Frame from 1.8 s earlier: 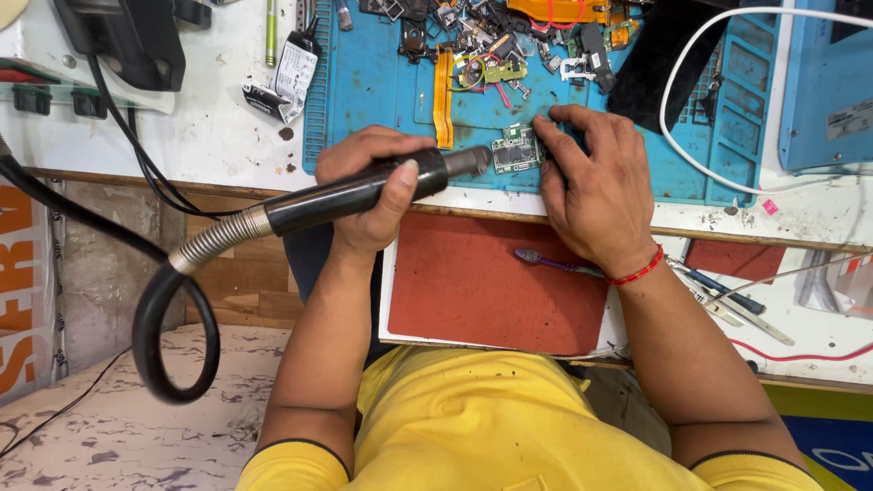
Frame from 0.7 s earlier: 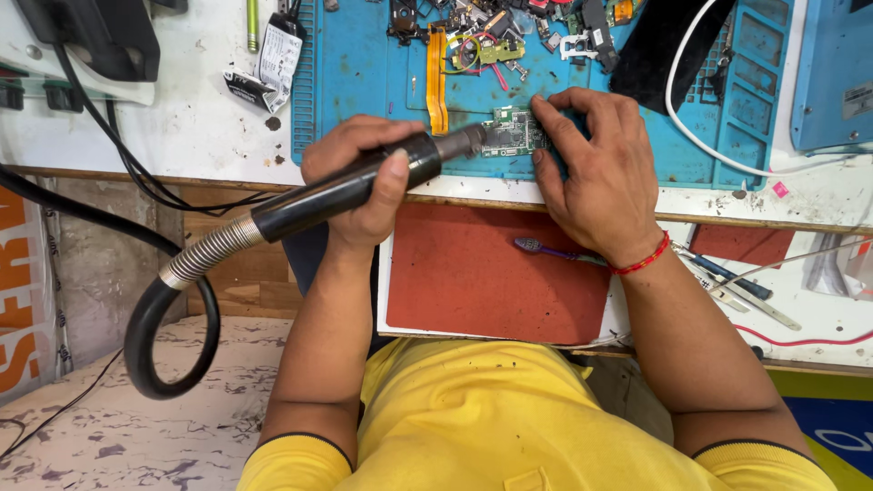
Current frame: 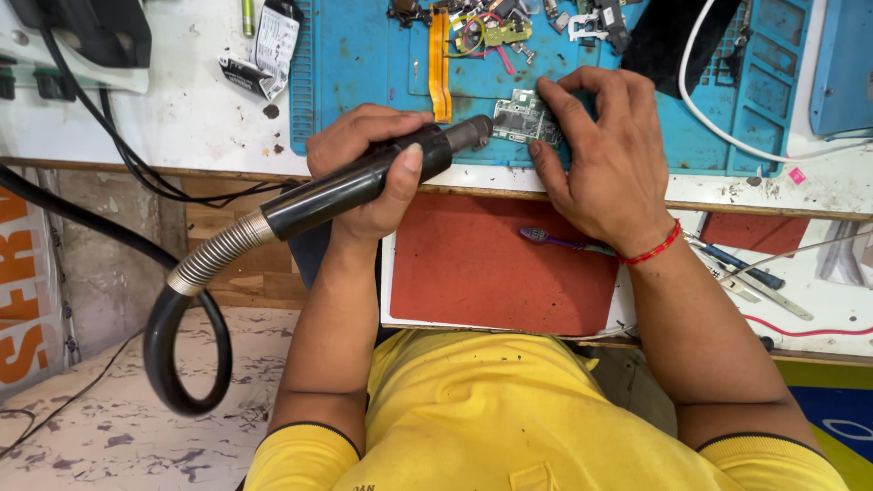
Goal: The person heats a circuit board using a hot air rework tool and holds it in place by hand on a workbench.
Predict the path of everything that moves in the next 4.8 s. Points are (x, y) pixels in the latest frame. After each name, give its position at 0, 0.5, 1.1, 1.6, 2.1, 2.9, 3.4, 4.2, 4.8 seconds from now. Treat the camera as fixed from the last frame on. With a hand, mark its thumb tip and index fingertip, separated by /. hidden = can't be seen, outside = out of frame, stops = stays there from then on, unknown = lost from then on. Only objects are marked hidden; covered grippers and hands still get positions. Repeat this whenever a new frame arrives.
black hot air rework gun: (341, 190) (334, 189) (324, 181) (329, 175) (337, 177) (343, 184) stops
left hand: (418, 150)/(415, 124) (418, 158)/(415, 132) (399, 139)/(401, 114) (410, 140)/(411, 112) (417, 145)/(411, 110) (426, 149)/(422, 118) (413, 143)/(413, 114) (425, 158)/(424, 128) (424, 151)/(420, 122)
right hand: (536, 145)/(543, 84) (552, 135)/(543, 86) (553, 131)/(545, 88) (554, 134)/(549, 89) (552, 134)/(547, 93) (552, 137)/(548, 92) (553, 137)/(548, 94) (552, 138)/(546, 86) (541, 141)/(543, 72)

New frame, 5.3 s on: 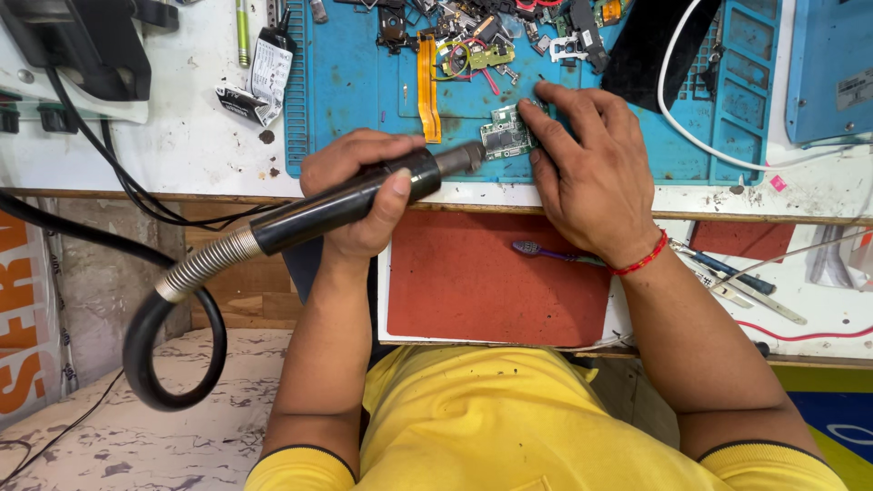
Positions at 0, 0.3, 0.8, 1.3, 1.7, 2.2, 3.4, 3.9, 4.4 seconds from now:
left hand: (408, 174)/(405, 146) (388, 162)/(389, 136) (400, 156)/(398, 132) (416, 174)/(412, 146) (415, 176)/(417, 148) (420, 183)/(417, 152) (414, 170)/(410, 141) (407, 160)/(407, 133) (411, 162)/(411, 136)
right hand: (537, 156)/(524, 105) (549, 148)/(532, 103) (551, 148)/(526, 109) (550, 143)/(535, 101) (548, 144)/(533, 104) (547, 141)/(534, 107) (539, 151)/(526, 106) stops

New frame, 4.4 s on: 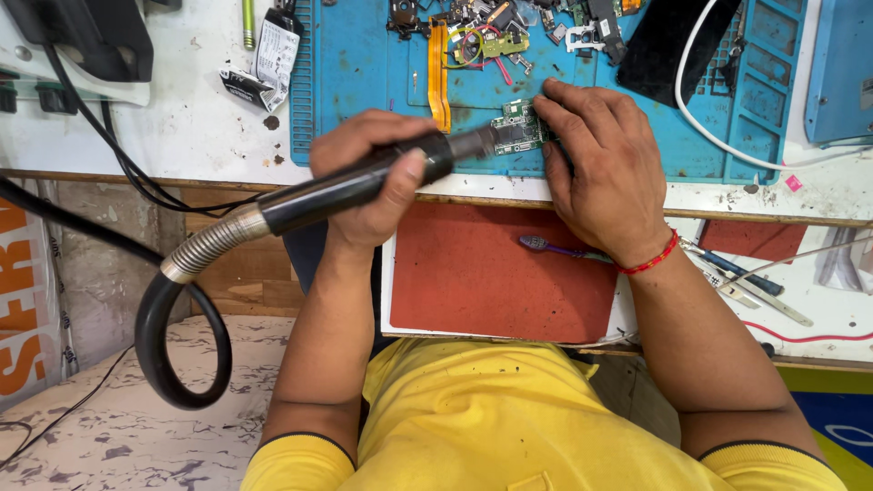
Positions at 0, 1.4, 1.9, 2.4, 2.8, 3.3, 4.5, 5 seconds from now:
left hand: (424, 154)/(423, 127) (405, 159)/(412, 133) (406, 152)/(406, 125) (420, 171)/(418, 137) (412, 151)/(409, 122) (416, 154)/(415, 124) (429, 162)/(430, 132) (437, 174)/(431, 141)

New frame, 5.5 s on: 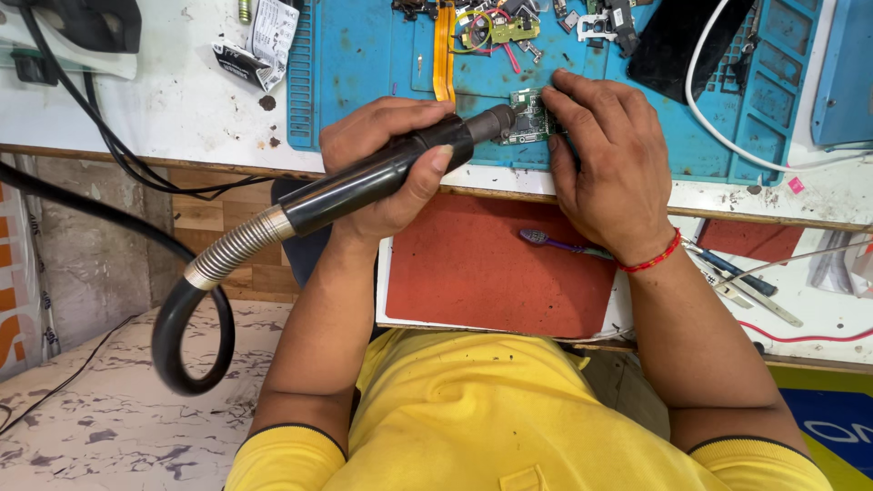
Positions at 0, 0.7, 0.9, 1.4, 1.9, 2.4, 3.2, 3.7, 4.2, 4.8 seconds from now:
black hot air rework gun: (362, 181) (352, 175) (357, 178) (345, 171) (345, 177) (349, 185) (338, 182) (329, 180) (328, 180) (349, 178)
left hand: (446, 155)/(436, 116) (432, 133)/(424, 102) (439, 139)/(429, 104) (424, 131)/(419, 97) (434, 149)/(432, 117) (436, 166)/(438, 135) (418, 139)/(417, 115) (411, 140)/(409, 113) (413, 141)/(414, 115) (436, 152)/(434, 120)

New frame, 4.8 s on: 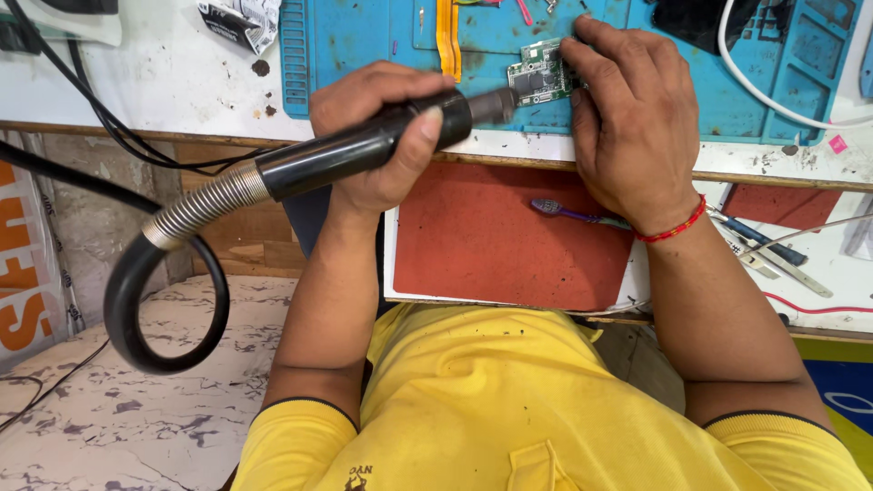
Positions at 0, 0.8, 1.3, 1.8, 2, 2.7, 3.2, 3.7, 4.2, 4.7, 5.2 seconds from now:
black hot air rework gun: (349, 149) (327, 143) (327, 141) (330, 142) (338, 143) (335, 146) (325, 149) (329, 138) (332, 137) (336, 145) (332, 149)
left hand: (441, 118)/(439, 84) (413, 102)/(413, 68) (408, 97)/(408, 64) (415, 97)/(415, 64) (427, 107)/(429, 73) (428, 113)/(431, 85) (418, 116)/(423, 80) (420, 96)/(417, 65) (419, 97)/(415, 65) (426, 107)/(423, 79) (415, 106)/(415, 73)

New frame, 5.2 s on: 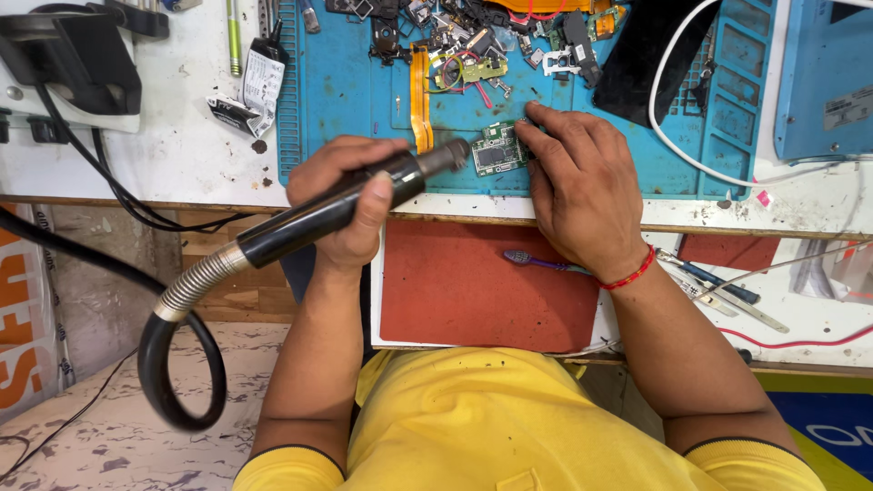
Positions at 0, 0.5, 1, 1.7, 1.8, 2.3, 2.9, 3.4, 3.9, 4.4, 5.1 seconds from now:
black hot air rework gun: (318, 217) (321, 214) (329, 216) (335, 221) (323, 209) (320, 210) (334, 222) (329, 216) (326, 212) stops
left hand: (389, 179)/(389, 150) (399, 181)/(397, 158) (405, 192)/(407, 163) (413, 196)/(411, 166) (390, 169)/(391, 142) (387, 172)/(389, 145) (414, 193)/(410, 164) (408, 181)/(403, 156) (400, 174)/(396, 146) (403, 179)/(400, 146) (408, 177)/(407, 148)

